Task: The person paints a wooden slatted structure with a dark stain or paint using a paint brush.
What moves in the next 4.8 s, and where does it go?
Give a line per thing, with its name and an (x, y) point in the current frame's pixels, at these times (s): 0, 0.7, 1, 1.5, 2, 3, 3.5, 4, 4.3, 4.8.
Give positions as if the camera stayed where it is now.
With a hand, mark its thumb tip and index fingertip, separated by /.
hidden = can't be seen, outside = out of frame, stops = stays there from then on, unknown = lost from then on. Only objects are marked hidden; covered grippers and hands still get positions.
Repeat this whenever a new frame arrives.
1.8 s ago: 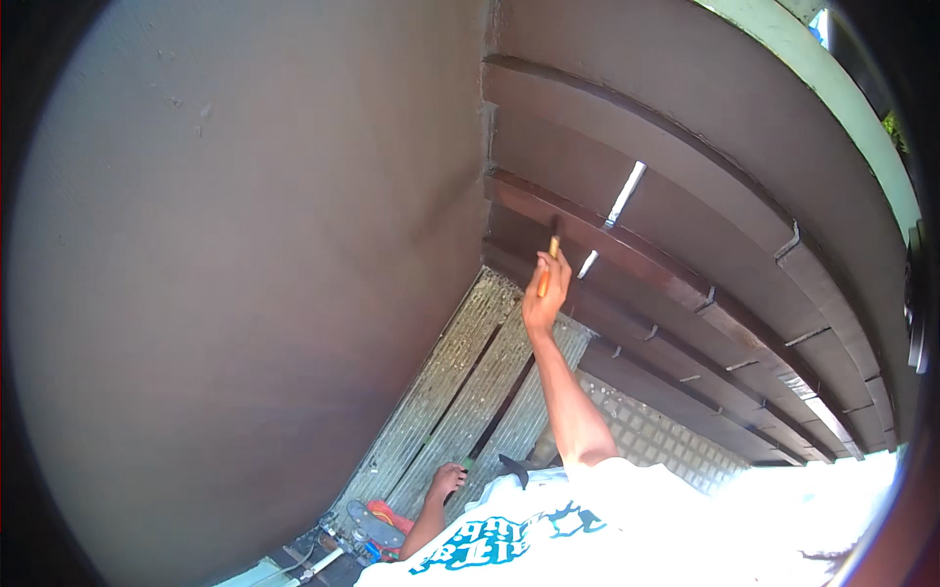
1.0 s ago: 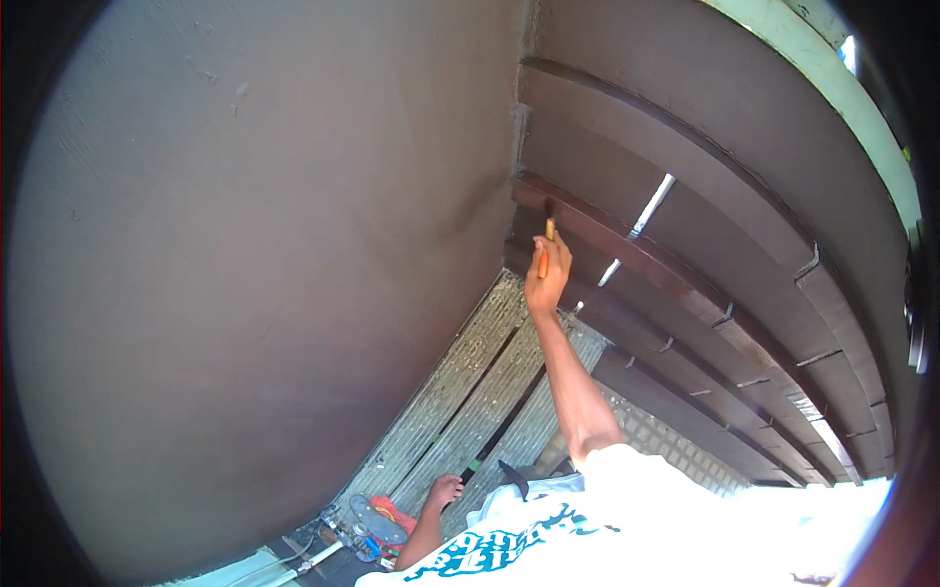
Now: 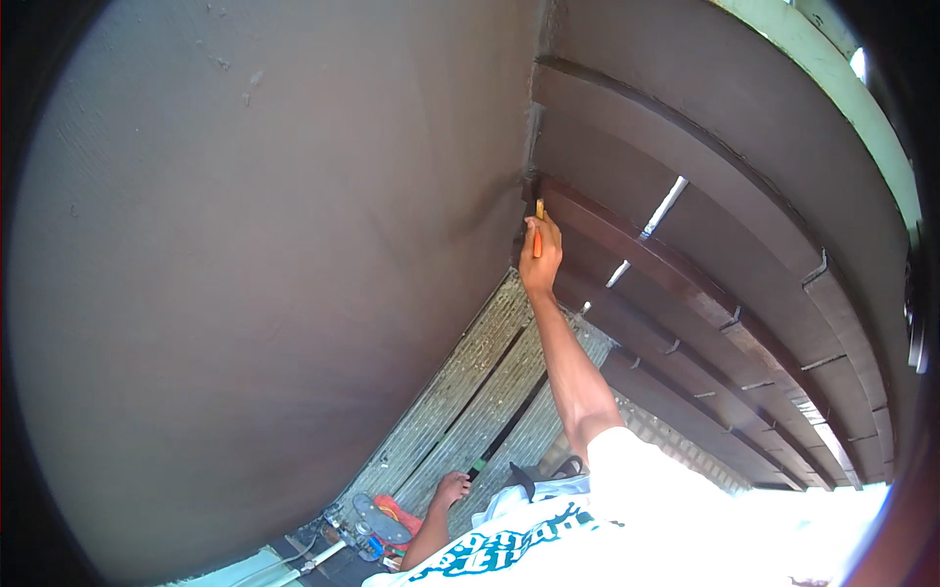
paint brush with orange handle: (539, 213) (541, 229) (537, 224) (532, 229) (531, 218) (624, 268) (591, 269) (703, 339) (652, 294) (720, 350)
left hand: (463, 477)/(468, 477) (462, 479)/(466, 478) (462, 477)/(467, 477) (461, 478)/(467, 478) (465, 472)/(469, 472) (465, 467)/(467, 466) (468, 469)/(472, 470) (470, 460)/(474, 462) (477, 452)/(481, 455) (482, 451)/(486, 453)
right hand: (531, 225)/(528, 220) (531, 239)/(528, 234) (530, 236)/(528, 231) (529, 239)/(527, 235) (528, 229)/(525, 223) (618, 281)/(616, 274) (580, 282)/(579, 277) (687, 341)/(685, 334) (641, 307)/(639, 301) (703, 351)/(701, 344)

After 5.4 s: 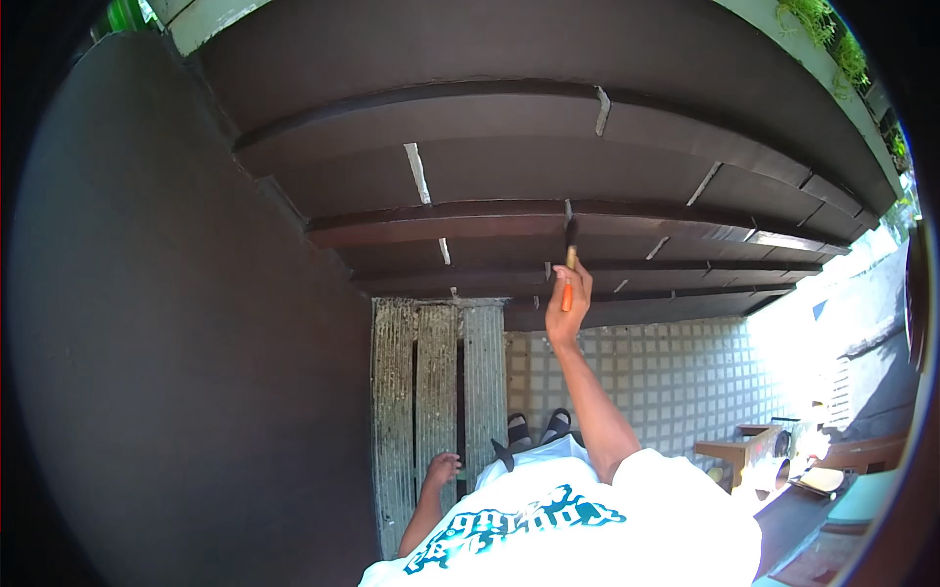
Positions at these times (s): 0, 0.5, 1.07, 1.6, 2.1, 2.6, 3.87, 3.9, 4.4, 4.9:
paint brush with orange handle: (570, 261) (522, 267) (453, 264) (512, 253) (502, 265) (422, 273) (400, 259) (406, 258) (418, 271) (459, 266)
left hand: (452, 459)/(459, 457) (454, 463)/(461, 462) (451, 471)/(458, 469) (452, 480)/(455, 476) (446, 474)/(453, 473) (448, 473)/(454, 471) (445, 482)/(451, 480) (446, 485)/(450, 482) stops
right hand: (557, 274)/(553, 268) (521, 280)/(515, 276) (452, 279)/(450, 274) (504, 267)/(500, 259) (498, 278)/(494, 272) (424, 285)/(421, 281) (402, 271)/(399, 267) (407, 270)/(404, 266) (413, 284)/(412, 279) (451, 279)/(448, 272)

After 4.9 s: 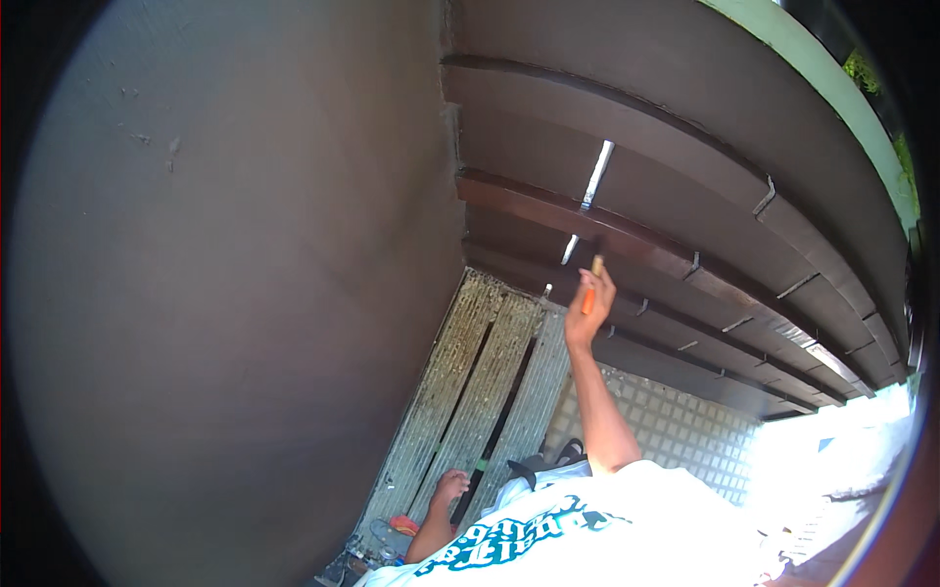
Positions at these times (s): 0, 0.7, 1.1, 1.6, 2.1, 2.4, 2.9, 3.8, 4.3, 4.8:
paint brush with orange handle: (596, 270) (499, 220) (565, 240) (472, 210) (484, 221) (475, 222) (506, 235) (603, 257) (680, 297) (686, 309)
left hand: (463, 476)/(467, 474) (459, 479)/(466, 475) (462, 478)/(468, 476) (460, 483)/(467, 481) (463, 478)/(469, 476) (460, 480)/(466, 477) (461, 485)/(467, 485) (465, 462)/(470, 463) (474, 455)/(480, 455) (472, 460)/(479, 459)
right hand: (586, 279)/(583, 271) (503, 230)/(499, 225) (550, 252)/(548, 245) (473, 219)/(468, 216) (471, 236)/(470, 227) (471, 233)/(468, 228) (491, 243)/(489, 237) (597, 271)/(594, 264) (671, 308)/(670, 301) (677, 318)/(674, 312)

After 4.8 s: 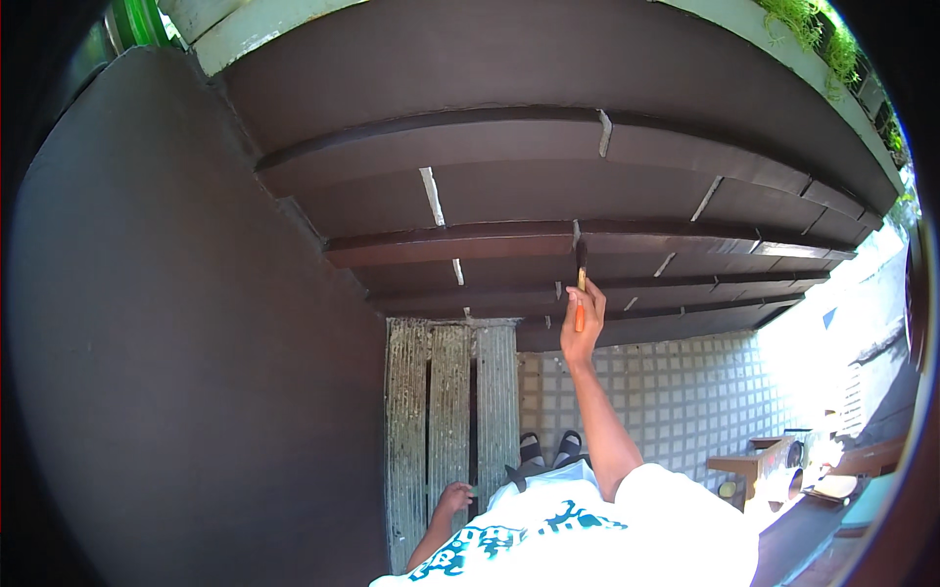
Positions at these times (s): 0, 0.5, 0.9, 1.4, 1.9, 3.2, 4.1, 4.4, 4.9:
paint brush with orange handle: (582, 282) (525, 283) (451, 291) (377, 287) (340, 285) (451, 273) (583, 276) (454, 271) (360, 242)
left hand: (464, 489)/(471, 486) (461, 493)/(468, 490) (467, 509)/(469, 506) (467, 508)/(469, 505) (465, 507)/(470, 505) (463, 494)/(469, 491) (468, 490)/(475, 488) (464, 492)/(471, 490) (464, 501)/(470, 497)
right hand: (575, 295)/(571, 290) (511, 297)/(509, 293) (442, 302)/(441, 299) (370, 301)/(370, 298) (336, 296)/(335, 293) (450, 287)/(448, 281) (578, 290)/(574, 283) (459, 274)/(458, 269) (370, 228)/(367, 229)

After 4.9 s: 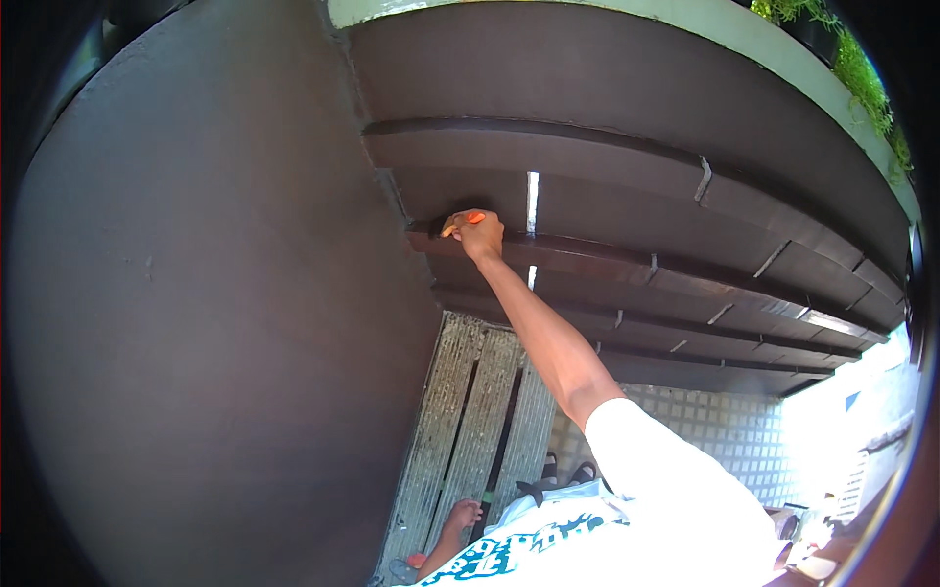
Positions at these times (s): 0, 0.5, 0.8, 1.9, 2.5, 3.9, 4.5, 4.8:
paint brush with orange handle: (449, 229) (599, 244) (670, 260) (694, 442) (767, 485) (777, 558) (779, 559) (764, 561)
left hand: (475, 504)/(481, 502) (481, 485)/(487, 484) (488, 482)/(495, 482) (521, 468)/(530, 467) (642, 457)/(637, 459) (788, 443)/(784, 443) (812, 458)/(807, 457) (816, 458)/(812, 457)
right hand: (463, 218)/(458, 218) (612, 232)/(611, 236) (679, 247)/(678, 250) (697, 438)/(695, 441) (770, 488)/(766, 490) (778, 562)/(774, 562) (780, 562)/(775, 562) (769, 559)/(765, 559)

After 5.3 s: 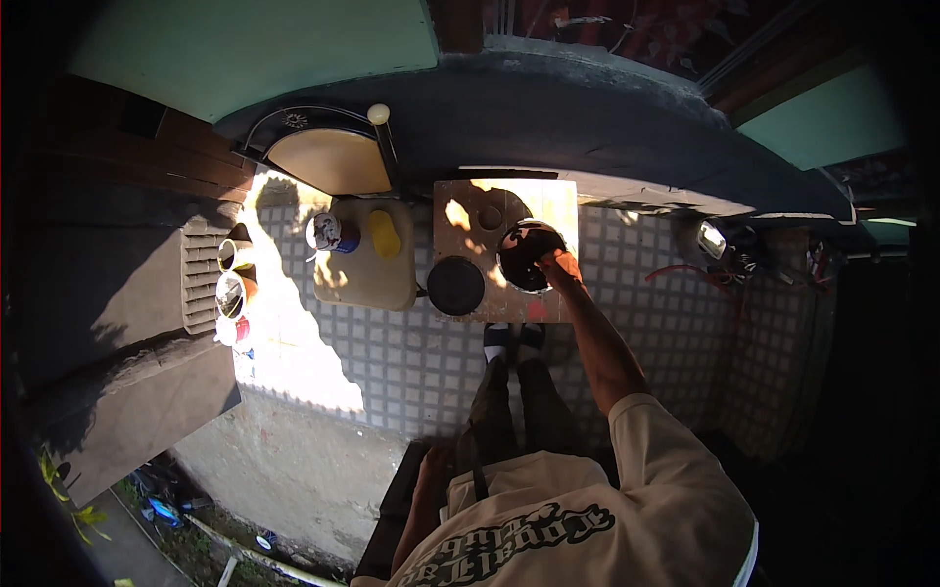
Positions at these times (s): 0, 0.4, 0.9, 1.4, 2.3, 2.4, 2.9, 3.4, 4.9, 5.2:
paint brush with orange handle: (543, 264) (553, 265) (557, 260) (558, 282) (539, 271) (543, 270) (542, 270) (576, 265) (578, 240) (546, 209)
left hand: (451, 447)/(454, 447) (449, 445)/(454, 444) (450, 442)/(453, 438) (451, 414)/(454, 411) (454, 420)/(458, 416) (454, 419)/(459, 415) (454, 417)/(457, 414) (451, 416)/(457, 413) (455, 421)/(460, 415) (479, 438)/(479, 430)
right hand: (543, 259)/(549, 260) (547, 262)/(548, 260) (564, 260)/(569, 258) (579, 283)/(576, 280) (532, 276)/(532, 267) (535, 274)/(534, 266) (536, 271)/(538, 263) (585, 264)/(586, 260) (597, 230)/(596, 229) (573, 202)/(566, 203)

